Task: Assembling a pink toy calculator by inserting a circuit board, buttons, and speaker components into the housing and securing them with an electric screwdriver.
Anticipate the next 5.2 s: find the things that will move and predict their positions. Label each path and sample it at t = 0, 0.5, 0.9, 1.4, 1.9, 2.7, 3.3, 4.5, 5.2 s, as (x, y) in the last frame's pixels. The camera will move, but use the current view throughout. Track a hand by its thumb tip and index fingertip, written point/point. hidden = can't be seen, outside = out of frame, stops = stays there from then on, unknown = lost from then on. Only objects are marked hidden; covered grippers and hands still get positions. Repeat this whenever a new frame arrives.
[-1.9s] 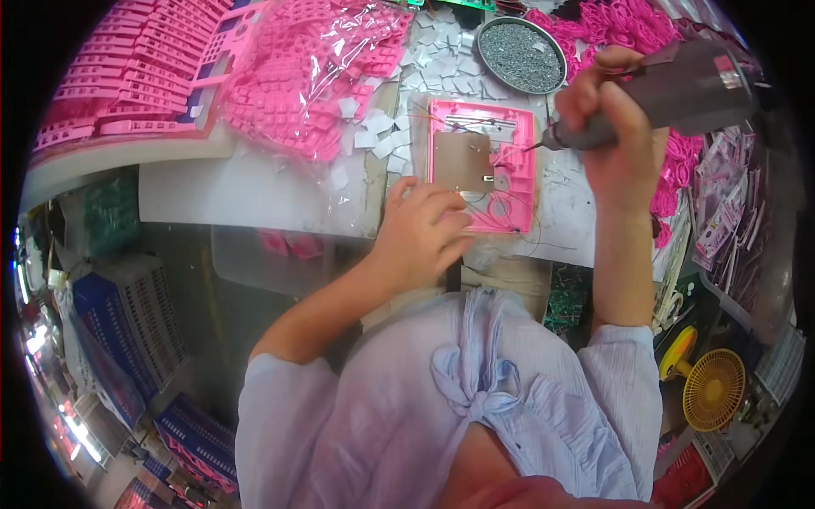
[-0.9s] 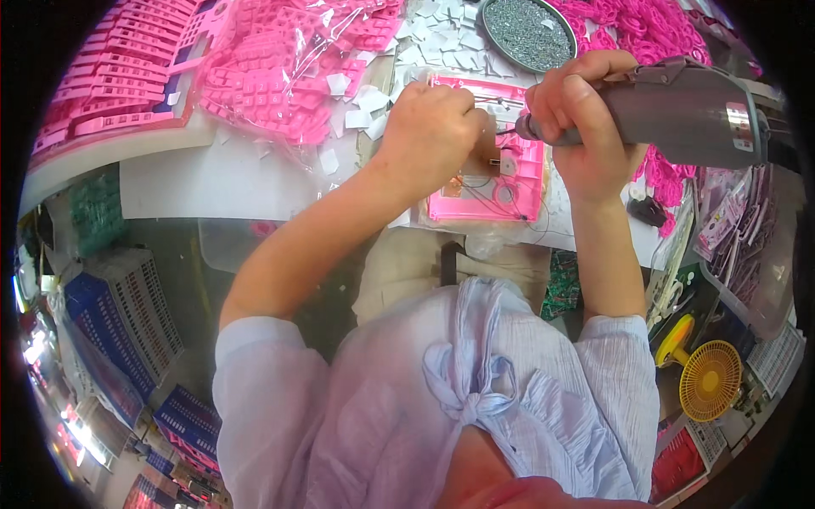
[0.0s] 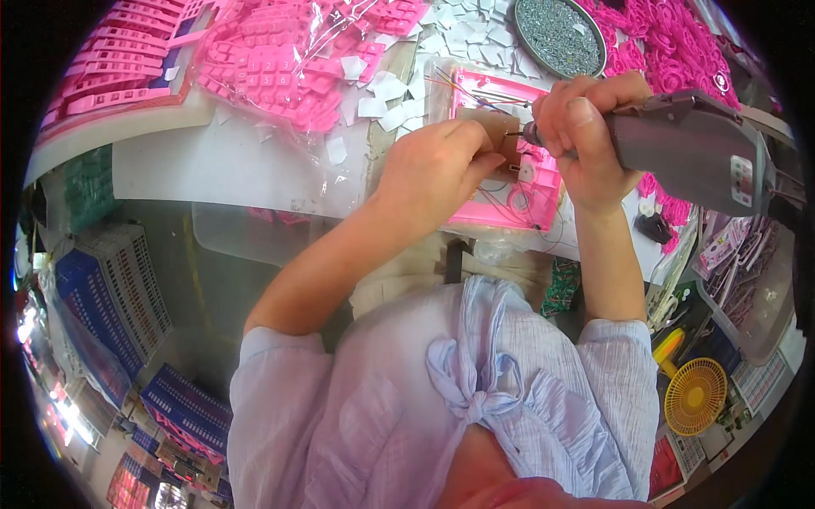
grey electric screwdriver: (669, 146) (693, 154) (619, 105) (615, 115) (612, 114) (651, 196) (640, 207) (720, 69) (743, 106)
brown circuit board with wires: (494, 140) (494, 140) (494, 140) (494, 140) (494, 140) (494, 140) (494, 140) (494, 140) (488, 159)
left hand: (487, 156)/(481, 149) (446, 155)/(452, 139) (447, 156)/(442, 137) (461, 142)/(468, 115) (464, 143)/(472, 117) (452, 152)/(456, 144) (466, 177)/(474, 164) (569, 21)/(557, 11) (464, 185)/(454, 137)
right hand: (564, 97)/(584, 104) (651, 116)/(639, 92) (511, 79)/(524, 74) (500, 86)/(523, 69) (507, 78)/(523, 77) (561, 175)/(582, 144) (523, 187)/(558, 159) (669, 71)/(703, 45) (501, 156)/(507, 140)

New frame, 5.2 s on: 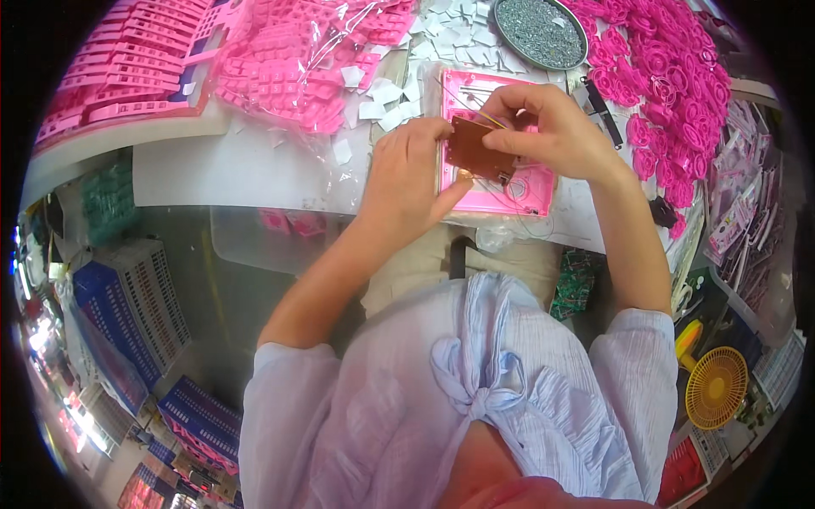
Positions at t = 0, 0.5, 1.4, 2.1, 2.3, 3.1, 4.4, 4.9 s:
grey electric screwdriver: (712, 63) (726, 85) stops
brown circuit board with wires: (480, 149) (485, 151) (475, 210) (477, 213) (478, 215) (482, 223) (482, 214) (493, 215)
left hand: (462, 179)/(448, 133) (444, 164)/(456, 128) (445, 167)/(446, 140) (447, 178)/(446, 148) (452, 182)/(451, 150) (451, 176)/(453, 149) (429, 153)/(413, 135) (394, 123)/(390, 115)
right hand: (492, 146)/(498, 132) (489, 144)/(490, 133) (489, 171)/(487, 169) (482, 168)/(488, 159) (478, 172)/(486, 160) (488, 188)/(494, 173) (504, 201)/(507, 193) (511, 203)/(513, 194)

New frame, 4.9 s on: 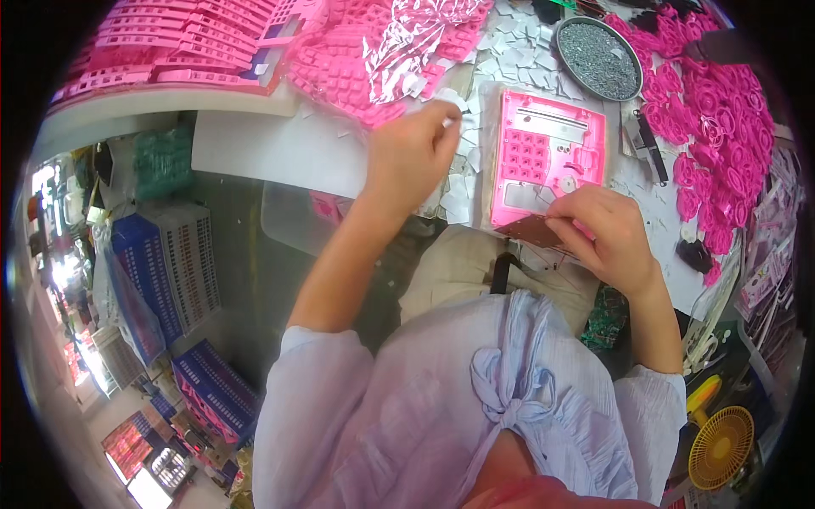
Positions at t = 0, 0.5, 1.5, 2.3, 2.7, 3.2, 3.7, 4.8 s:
brown circuit board with wires: (535, 230) (545, 239) (544, 256) (623, 312) (602, 280) (592, 280) hidden (668, 332)
pink toy calculator housing: (550, 159) (550, 159) (550, 159) (570, 172) (553, 157) stops
small white paper square: (450, 102) (537, 200) hidden hidden hidden hidden hidden hidden
left hand: (454, 132)/(451, 124) (519, 210)/(529, 184) (519, 239)/(536, 206) (555, 226)/(565, 202) (536, 234)/(543, 225) (533, 230)/(537, 222) stops
right hand: (553, 223)/(557, 214) (550, 234)/(557, 221) (543, 240)/(548, 229) (625, 262)/(627, 272) (592, 243)/(594, 224) (585, 244)/(596, 239) (588, 241)/(597, 238) (664, 284)/(663, 278)

